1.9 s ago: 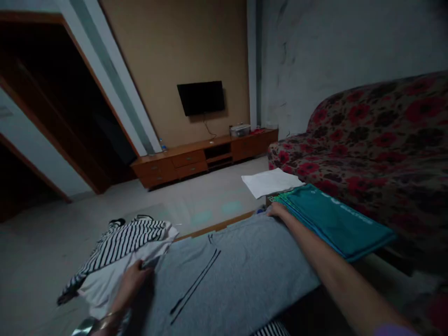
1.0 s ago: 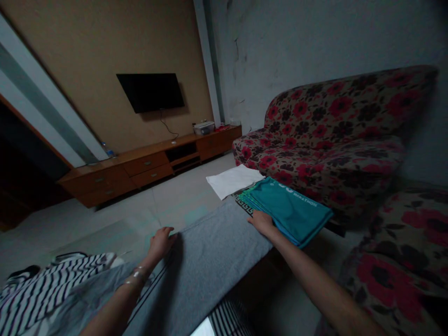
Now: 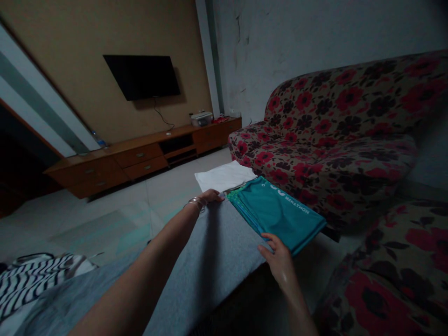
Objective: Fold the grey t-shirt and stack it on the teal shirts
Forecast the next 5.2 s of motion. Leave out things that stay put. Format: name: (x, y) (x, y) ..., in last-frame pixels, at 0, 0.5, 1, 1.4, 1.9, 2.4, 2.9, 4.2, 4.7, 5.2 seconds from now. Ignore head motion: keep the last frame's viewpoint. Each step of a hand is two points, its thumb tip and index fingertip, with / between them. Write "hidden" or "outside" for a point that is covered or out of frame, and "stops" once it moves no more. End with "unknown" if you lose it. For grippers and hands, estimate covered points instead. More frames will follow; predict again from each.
grey t-shirt: (189, 264) (213, 275) outside (128, 314) (146, 326) (155, 316) (150, 314) (142, 333) outside outside
left hand: (225, 200)/(220, 201) (235, 171)/(234, 173) (175, 177)/(178, 178) (97, 227)/(107, 218) unknown
right hand: (260, 245)/(262, 237) (298, 237)/(299, 223) (178, 322)/(178, 281) outside outside (172, 242)/(169, 234) (179, 244)/(184, 238) (179, 329)/(180, 313) outside outside

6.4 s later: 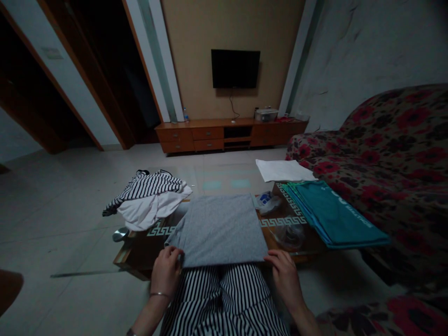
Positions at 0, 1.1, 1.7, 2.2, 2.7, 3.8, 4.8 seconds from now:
grey t-shirt: (221, 231) (223, 229) (244, 231) (239, 245) (206, 265) (195, 269) (290, 142)
left hand: (177, 258)/(185, 252) (199, 237)/(199, 229) (207, 269)/(211, 270) (223, 274)/(224, 259) (161, 262)/(164, 250) (175, 302)/(170, 282) (265, 147)/(265, 139)
right hand: (275, 261)/(265, 255) (243, 200)/(246, 192) (277, 213)/(282, 210) (289, 259)/(288, 249) outside (227, 231)/(223, 226) (307, 134)/(306, 134)

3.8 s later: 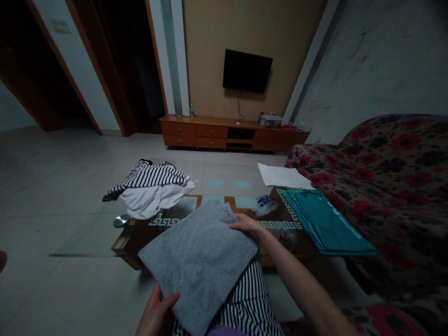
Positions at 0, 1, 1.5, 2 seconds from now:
grey t-shirt: (199, 259) (296, 151) (285, 174) (282, 176)
left hand: (182, 286)/(175, 269) (272, 153)/(273, 145) (269, 170)/(265, 166) unknown
right hand: (231, 227)/(227, 223) (313, 145)/(311, 145) (300, 173)/(301, 174) (301, 175)/(301, 172)

